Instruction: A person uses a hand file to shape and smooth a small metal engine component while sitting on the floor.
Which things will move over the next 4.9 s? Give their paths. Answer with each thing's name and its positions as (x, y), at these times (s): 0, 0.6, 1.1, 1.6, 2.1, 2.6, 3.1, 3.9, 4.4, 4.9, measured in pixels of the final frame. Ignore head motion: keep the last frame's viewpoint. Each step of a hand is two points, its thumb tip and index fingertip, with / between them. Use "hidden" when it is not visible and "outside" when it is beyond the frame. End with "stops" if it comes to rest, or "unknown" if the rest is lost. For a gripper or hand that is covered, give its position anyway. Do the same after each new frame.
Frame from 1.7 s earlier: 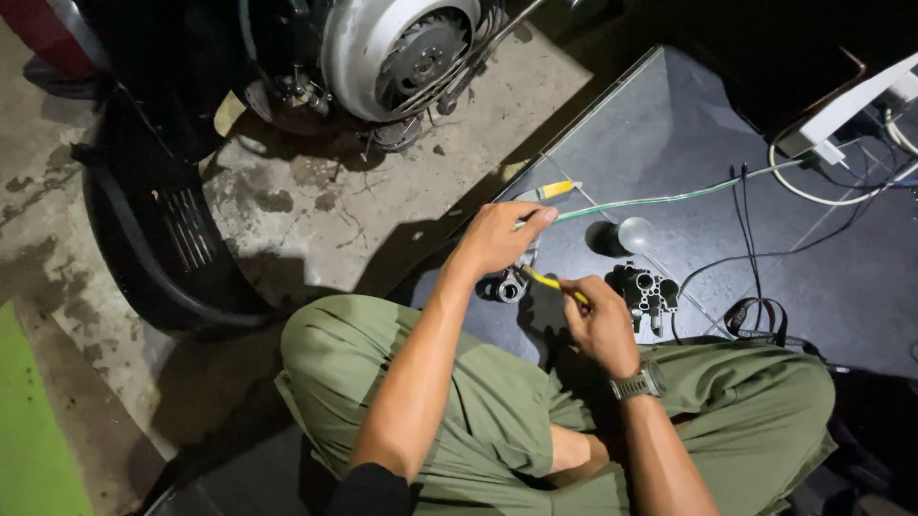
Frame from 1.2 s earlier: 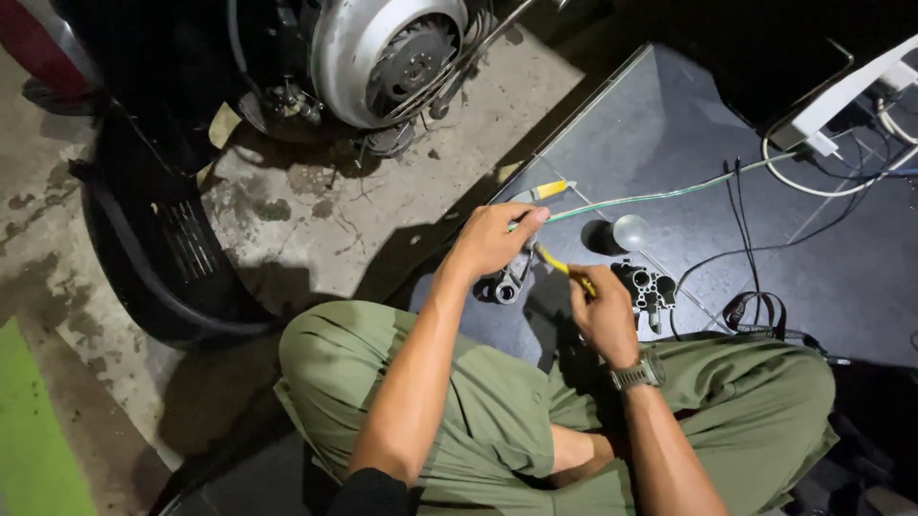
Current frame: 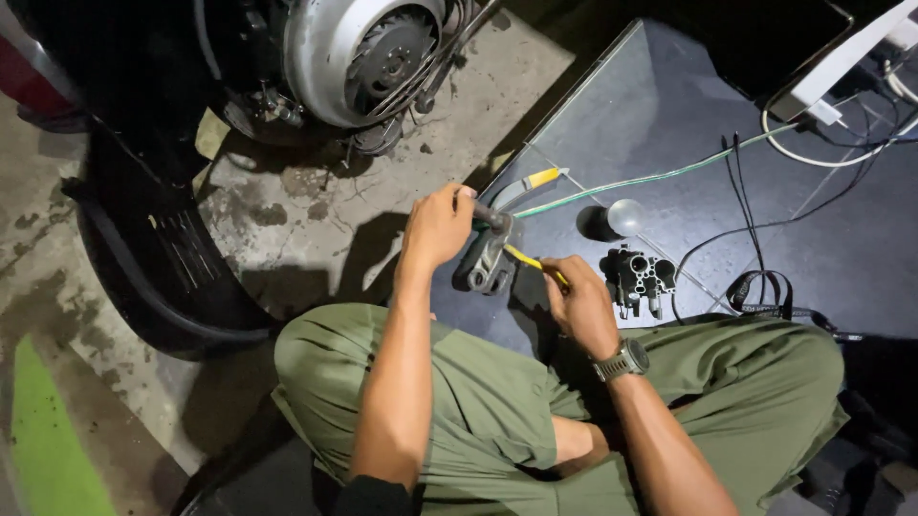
yellow-handled hand file: (538, 265) (535, 272) (525, 283) (527, 272) (527, 259) (529, 254) (526, 264) (530, 255) (525, 266) (530, 255)
left hand: (464, 194)/(472, 200) (473, 205)/(461, 200) stops
right hand: (547, 278)/(540, 267) (543, 291)/(544, 283) (531, 299)/(533, 296) (533, 288)/(535, 286) (530, 273)/(534, 276) (532, 269)/(534, 271) (530, 278)/(533, 279) (532, 268)/(536, 270) (530, 284)/(533, 286) (533, 270)/(535, 271)

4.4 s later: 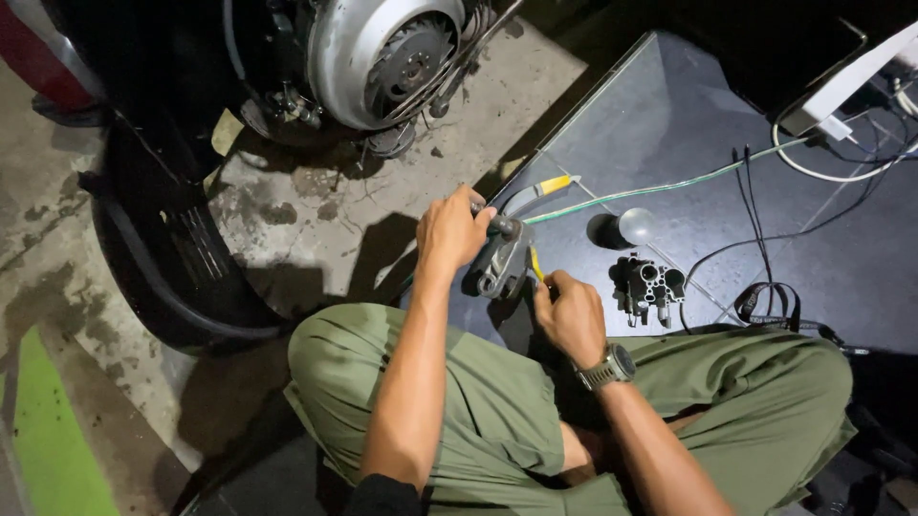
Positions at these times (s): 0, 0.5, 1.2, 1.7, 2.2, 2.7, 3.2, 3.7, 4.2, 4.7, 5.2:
grey metal forked arm with shaft: (505, 251) (509, 252) (506, 251) (505, 249) (509, 250) (528, 258) (547, 260) (553, 268) (560, 272) (557, 265) (557, 263)
yellow-handled hand file: (538, 271) (543, 260) (540, 271) (539, 291) (546, 297) (593, 283) (589, 287) (571, 304) (558, 309) (552, 300) (546, 300)
left hand: (487, 213)/(476, 207) (490, 214)/(477, 208) (487, 213)/(476, 207) (483, 212)/(467, 208) (481, 208)/(464, 206) (489, 213)/(478, 214) (509, 225)/(492, 225) (506, 247)/(504, 232) (527, 232)/(528, 208) (531, 221)/(534, 201) (527, 221)/(534, 196)
right hand: (543, 289)/(546, 291) (546, 275)/(548, 276) (544, 288)/(548, 287) (545, 308)/(550, 305) (554, 312)/(560, 308) (604, 300)/(602, 290) (600, 302)/(595, 291) (586, 320)/(584, 312) (575, 324)/(571, 315) (563, 314)/(560, 305) (559, 313)/(555, 305)

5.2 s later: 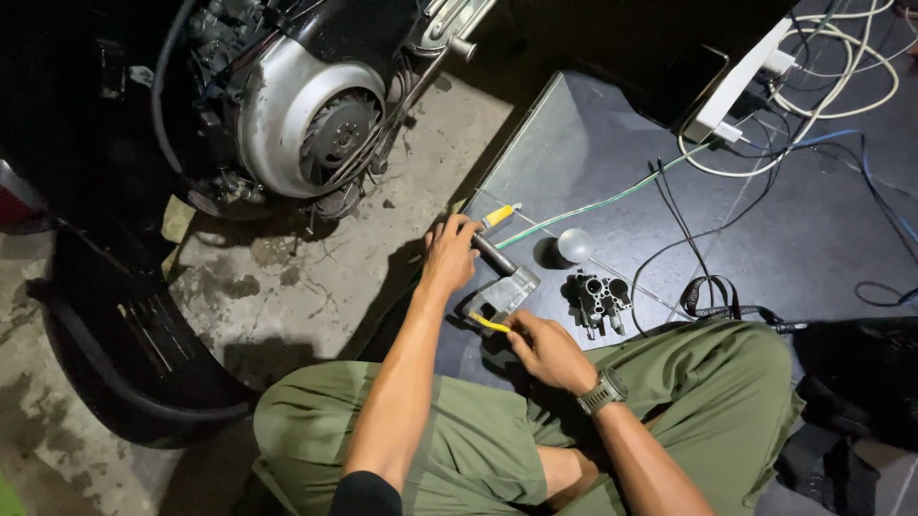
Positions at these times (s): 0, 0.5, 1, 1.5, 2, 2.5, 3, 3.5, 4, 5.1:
yellow-handled hand file: (499, 327) (495, 329) (489, 329) (540, 298) (545, 297) (542, 289) (536, 294) (527, 300) (541, 294) (536, 297)
left hand: (477, 254)/(481, 231) (482, 251)/(481, 222) (485, 248)/(485, 217) (477, 247)/(479, 211) (476, 244)/(467, 205) (476, 326)/(453, 286) (482, 326)/(459, 285) stops
right hand: (512, 338)/(508, 331) (509, 340)/(505, 333) (504, 341)/(499, 331) (549, 316)/(547, 305) (552, 313)/(550, 300) (551, 309)/(550, 300) (545, 310)/(543, 301) (540, 318)/(535, 309) (548, 313)/(546, 304) (549, 320)/(541, 300)

